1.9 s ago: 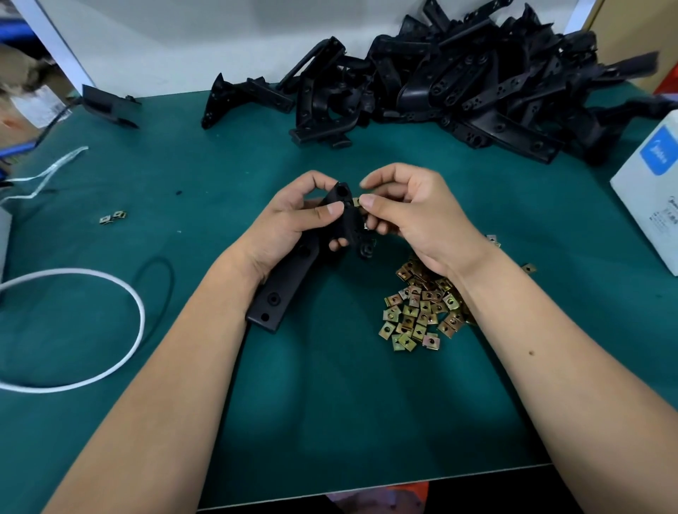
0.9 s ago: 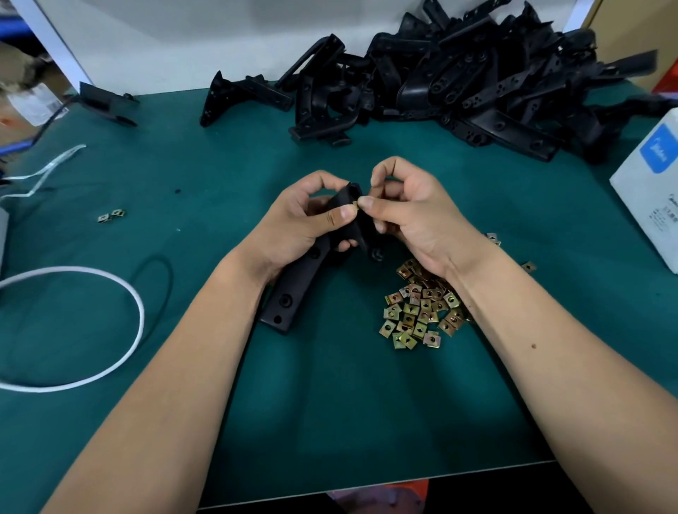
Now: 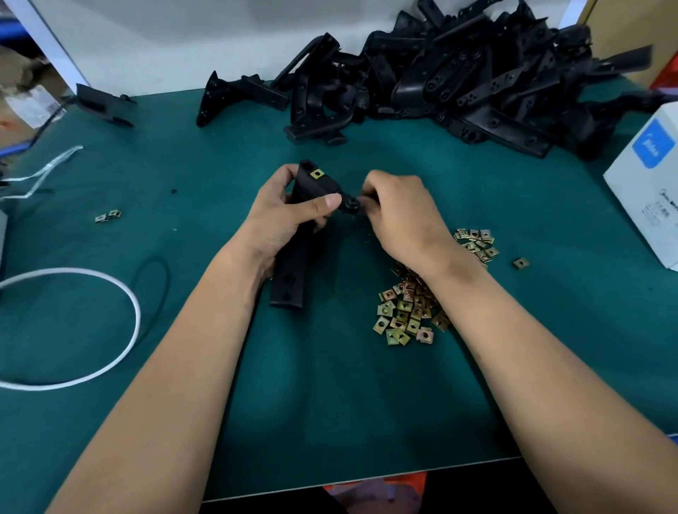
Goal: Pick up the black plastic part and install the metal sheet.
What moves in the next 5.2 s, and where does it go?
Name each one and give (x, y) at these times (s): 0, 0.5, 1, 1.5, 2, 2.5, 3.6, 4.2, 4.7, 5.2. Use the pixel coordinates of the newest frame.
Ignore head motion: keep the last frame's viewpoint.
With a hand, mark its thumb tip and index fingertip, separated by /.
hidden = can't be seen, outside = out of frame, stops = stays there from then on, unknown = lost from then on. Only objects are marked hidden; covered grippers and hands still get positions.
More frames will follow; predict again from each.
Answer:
black plastic bracket: (299, 233) (297, 239) (296, 241) (297, 241) (296, 240) (296, 238) (296, 239) (299, 245) (311, 230) (318, 232)
brass metal clip: (317, 173) (318, 179) (320, 181) (319, 182) (320, 183) (318, 180) (318, 181) (331, 189) (323, 170) (333, 173)
brass metal clip: hidden (358, 190) (351, 199) (351, 197) (351, 195) (351, 194) (348, 200) (352, 216) (347, 191) (356, 197)
left hand: (341, 200)/(319, 189) (338, 212)/(323, 196) (340, 214)/(326, 199) (340, 213)/(324, 200) (341, 212)/(323, 201) (339, 204)/(321, 195) (335, 207)/(322, 198) (347, 218)/(333, 200) (324, 181)/(327, 170) (333, 185)/(330, 166)
right hand: (361, 196)/(367, 200) (366, 191)/(352, 183) (356, 204)/(355, 198) (356, 195)/(353, 197) (341, 216)/(346, 205) (358, 186)/(352, 198) (354, 203)/(352, 195) (356, 217)/(355, 190) (338, 205)/(347, 193) (339, 208)/(355, 210)

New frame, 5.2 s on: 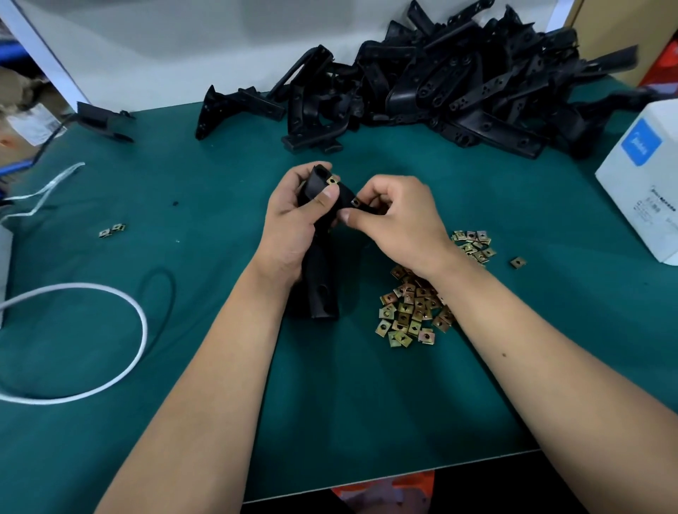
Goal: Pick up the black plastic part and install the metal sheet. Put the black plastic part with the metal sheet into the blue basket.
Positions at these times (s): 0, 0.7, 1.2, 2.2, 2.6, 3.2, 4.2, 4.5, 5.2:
black plastic bracket: (320, 238) outside outside hidden hidden hidden hidden hidden hidden
black plastic bracket: (102, 121) (102, 121) (102, 121) (102, 121) (102, 121) (129, 125) (319, 227) (335, 236) (351, 241)
left hand: (333, 191)/(330, 173) outside outside (217, 157)/(222, 153) (91, 121)/(89, 139) (100, 112)/(121, 123) (331, 164)/(333, 172) (358, 180)/(363, 181) (389, 193)/(384, 192)
right hand: (340, 214)/(356, 216) outside outside (263, 196)/(257, 194) (151, 165)/(121, 126) (158, 155)/(161, 137) (397, 253)/(407, 249) (404, 206)/(412, 208) (418, 177)/(412, 186)

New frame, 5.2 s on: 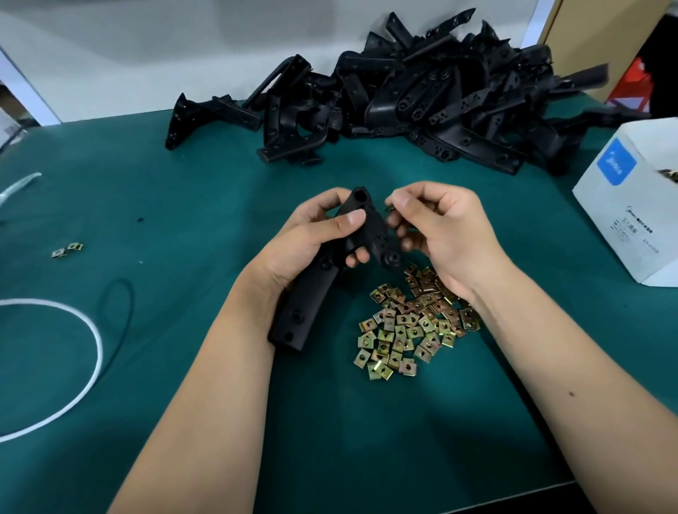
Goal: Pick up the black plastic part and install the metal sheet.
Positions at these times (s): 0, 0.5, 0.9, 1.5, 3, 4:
brass metal clip: (390, 207) (387, 217) (389, 216) (381, 207) (373, 213) (370, 216)
left hand: (365, 216)/(359, 213) (377, 226)/(374, 222) (378, 226)/(374, 223) (374, 218)/(364, 217) (364, 225)/(358, 224) (371, 229)/(362, 225)
right hand: (394, 198)/(388, 207) (387, 202)/(390, 222) (389, 196)/(404, 230) (400, 187)/(385, 217) (378, 204)/(386, 235) (376, 204)/(379, 237)

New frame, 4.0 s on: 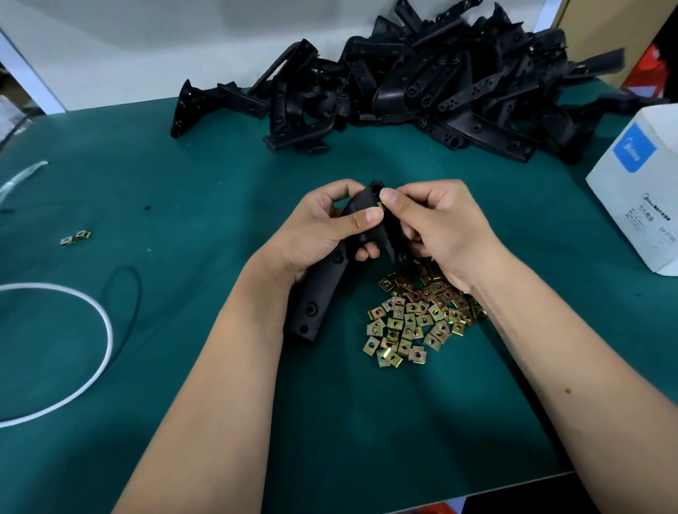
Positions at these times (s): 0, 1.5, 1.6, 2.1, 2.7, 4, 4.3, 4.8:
black plastic bracket: (338, 256) (320, 246) (321, 247) (323, 247) (324, 251) (337, 242) (338, 243) (348, 238)
brass metal clip: (380, 202) (348, 181) (350, 181) (352, 182) (357, 186) hidden (358, 172) (353, 160)
brass metal clip: hidden (393, 207) (390, 209) (387, 203) (384, 208) (387, 194) (384, 199) (380, 183)
left hand: (382, 215)/(372, 212) (368, 215)/(354, 202) (369, 216)/(355, 202) (371, 217)/(357, 200) (374, 220)/(362, 199) (359, 178)/(357, 184) (360, 178)/(359, 185) (356, 171)/(365, 177)
right hand: (387, 190)/(389, 223) (402, 210)/(390, 199) (398, 208)/(384, 201) (390, 205)/(387, 194) (386, 212)/(384, 205) (374, 203)/(374, 209) (373, 203)/(375, 207) (369, 191)/(385, 193)

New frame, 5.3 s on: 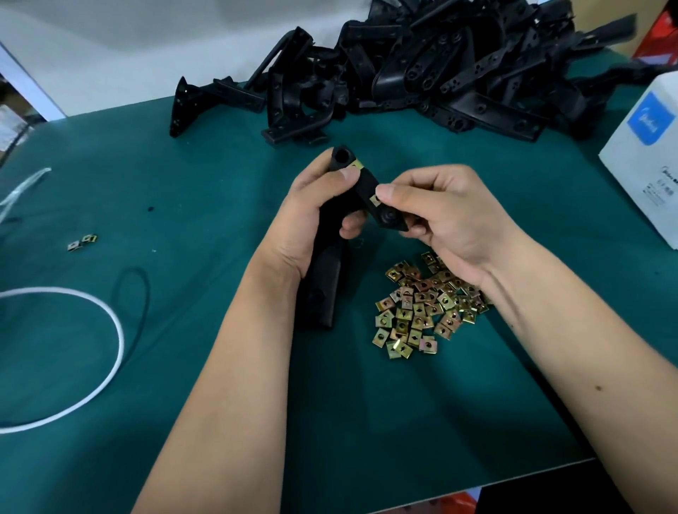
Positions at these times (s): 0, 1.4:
black plastic bracket: (329, 237) outside
left hand: (359, 175)/(353, 183) outside
right hand: (380, 196)/(383, 212) outside

